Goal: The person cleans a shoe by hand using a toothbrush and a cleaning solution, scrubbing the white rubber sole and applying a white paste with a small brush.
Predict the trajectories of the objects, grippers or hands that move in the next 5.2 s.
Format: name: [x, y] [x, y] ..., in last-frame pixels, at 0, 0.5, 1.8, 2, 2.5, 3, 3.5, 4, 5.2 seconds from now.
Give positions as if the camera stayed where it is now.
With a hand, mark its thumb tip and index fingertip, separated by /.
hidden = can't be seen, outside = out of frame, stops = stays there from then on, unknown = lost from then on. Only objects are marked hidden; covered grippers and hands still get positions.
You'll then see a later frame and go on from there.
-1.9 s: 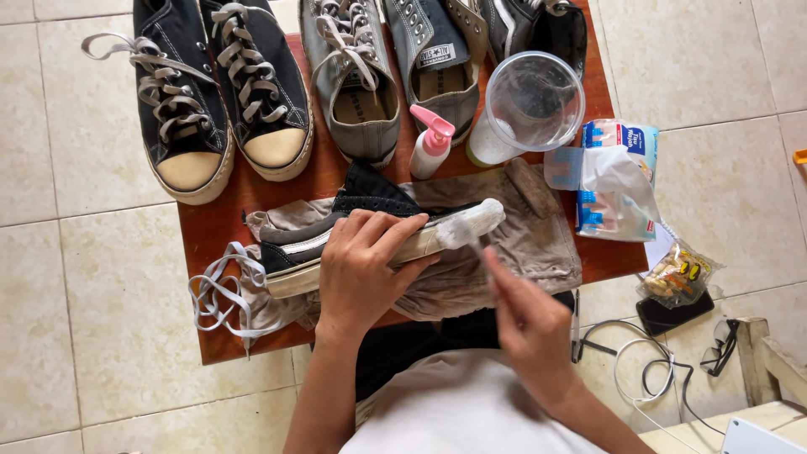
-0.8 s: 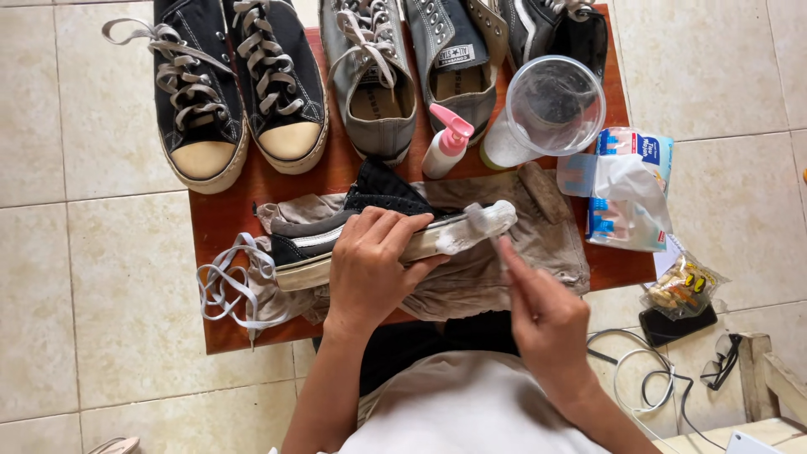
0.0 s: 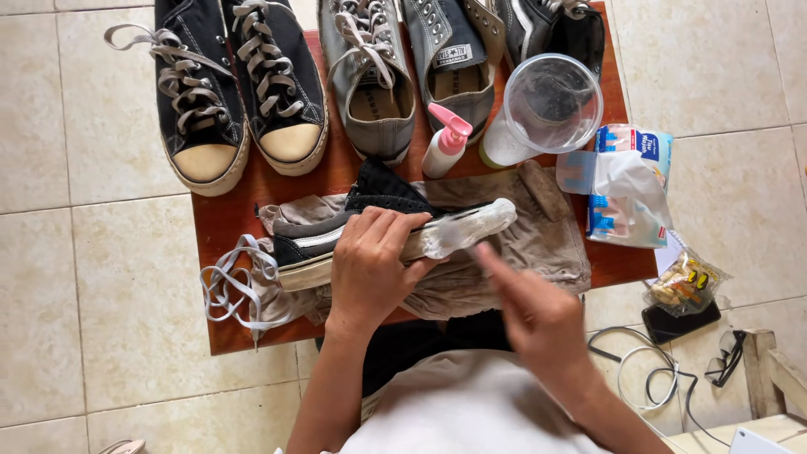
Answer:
clear plastic toothbrush: [479, 252] [460, 271] [510, 233] [486, 262] [530, 231] [513, 248] [508, 245] [525, 233] [492, 257]
right hand: [497, 288]/[486, 252] [487, 297]/[467, 265] [521, 272]/[517, 231] [502, 296]/[492, 256] [536, 269]/[537, 229] [523, 286]/[519, 248] [517, 286]/[515, 247] [530, 271]/[530, 235] [512, 293]/[501, 255]

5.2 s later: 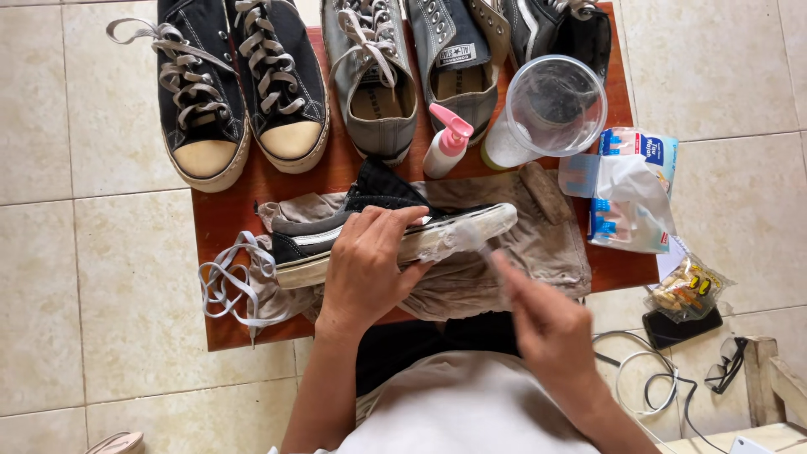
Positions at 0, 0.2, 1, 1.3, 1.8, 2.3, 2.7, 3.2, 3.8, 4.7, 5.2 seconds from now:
clear plastic toothbrush: [492, 260] [504, 250] [507, 243] [504, 246] [499, 253] [510, 239] [490, 254] [506, 239] [492, 252] [479, 264] [605, 159]
right hand: [511, 297]/[500, 258] [515, 288]/[512, 248] [517, 285]/[512, 248] [518, 286]/[513, 248] [508, 293]/[505, 253] [519, 274]/[517, 238] [511, 296]/[496, 253] [513, 280]/[511, 244] [510, 292]/[502, 251] [495, 295]/[485, 257] [615, 183]/[621, 162]

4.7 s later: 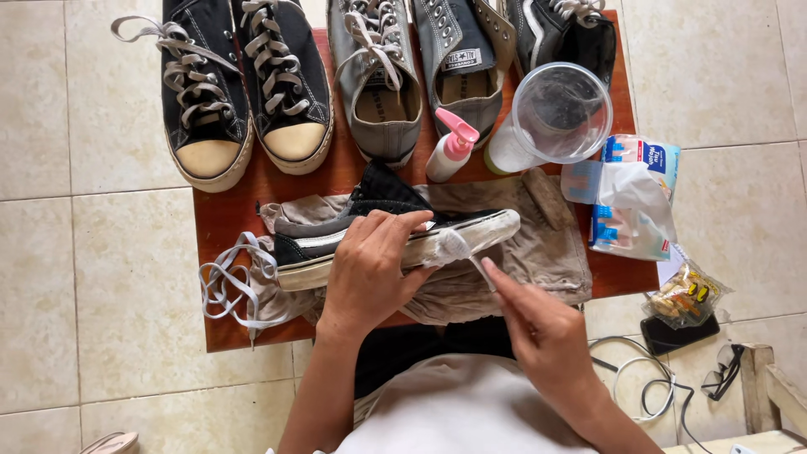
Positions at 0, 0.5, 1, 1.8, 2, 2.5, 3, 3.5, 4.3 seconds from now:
clear plastic toothbrush: [483, 270] [611, 168] [565, 116] [613, 174] [609, 193] [501, 284] [440, 287] [442, 313] [455, 329]
unlaced black sneaker with white side stripe: [391, 237] [392, 239] [391, 242] [392, 239] [393, 240] [400, 242] [400, 242] [408, 267] [401, 273]
left hand: [435, 261]/[428, 217] [433, 266]/[430, 216] [430, 266]/[430, 215] [428, 267]/[430, 218] [455, 279]/[430, 215] [510, 318]/[520, 310] [439, 314]/[448, 323] [448, 338]/[437, 313] [449, 356]/[445, 337]
right hand: [498, 301]/[489, 263] [622, 192]/[628, 172] [549, 127]/[554, 110] [612, 189]/[636, 190] [606, 218]/[631, 228] [495, 359]/[505, 361] [493, 277]/[539, 212] [486, 290]/[504, 260] [492, 300]/[505, 268]

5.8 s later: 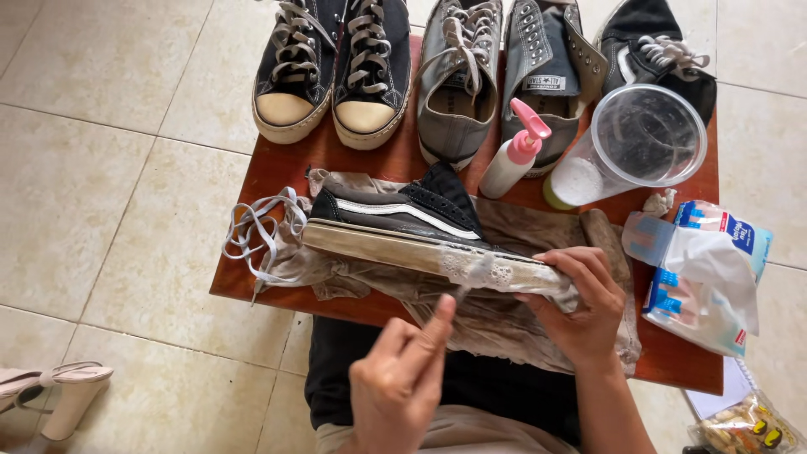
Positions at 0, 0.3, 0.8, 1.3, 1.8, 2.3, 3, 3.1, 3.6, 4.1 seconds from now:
clear plastic toothbrush: [454, 300] [462, 301] [442, 280] [480, 303] [450, 281] [461, 289] [424, 280] [459, 302] [472, 315] [415, 278]
left hand: [446, 336]/[444, 301] [444, 338]/[454, 300] [428, 320]/[435, 280] [459, 338]/[473, 299] [440, 323]/[443, 282] [445, 329]/[450, 286] [419, 317]/[414, 284] [444, 342]/[447, 305] [434, 341]/[465, 312] [409, 316]/[406, 283]

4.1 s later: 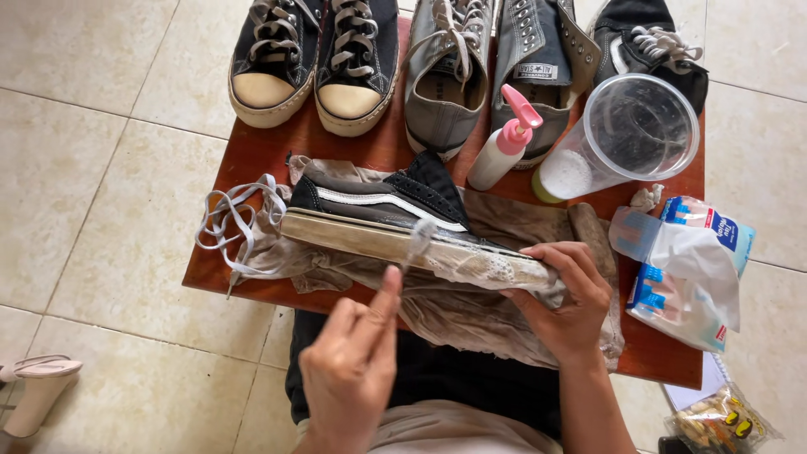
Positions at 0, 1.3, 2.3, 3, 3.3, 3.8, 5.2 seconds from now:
clear plastic toothbrush: [400, 271] [453, 300] [412, 280] [400, 277] [388, 275] [433, 292] [431, 288]
left hand: [393, 310]/[389, 276] [435, 338]/[444, 298] [394, 323]/[402, 279] [390, 330]/[393, 283] [379, 322]/[380, 274] [415, 334]/[424, 292] [412, 333]/[421, 290]

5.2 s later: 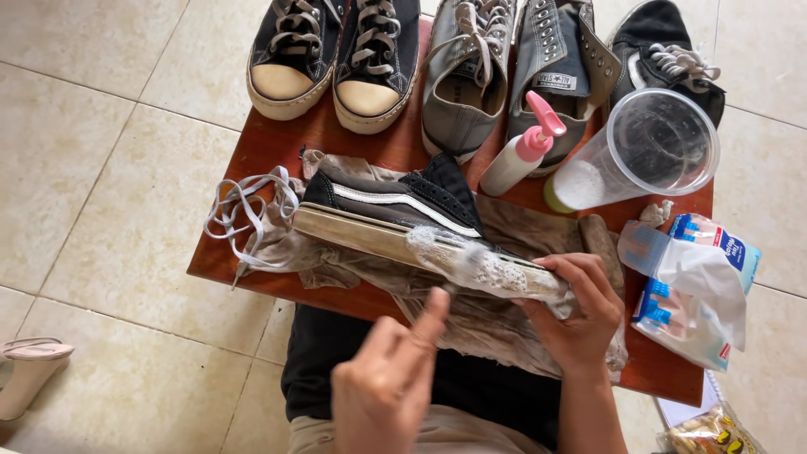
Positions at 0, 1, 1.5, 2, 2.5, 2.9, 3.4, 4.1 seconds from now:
clear plastic toothbrush: [445, 291] [448, 275] [469, 287] [425, 260] [453, 279] [438, 274] [431, 265] [458, 262]
unlaced black sneaker with white side stripe: [422, 232] [440, 222] [449, 222] stops
left hand: [422, 336]/[437, 293] [437, 316]/[443, 276] [452, 328]/[464, 290] [423, 300]/[420, 264] [445, 321]/[444, 281] [430, 316]/[433, 278] [422, 307]/[427, 270] [442, 310]/[452, 265]
right hand: [515, 294]/[544, 263] [529, 282]/[538, 233] [515, 273]/[529, 234] [513, 272]/[529, 234] [516, 271]/[531, 233] [516, 272]/[530, 235] [516, 268]/[529, 233] [513, 280]/[529, 236]

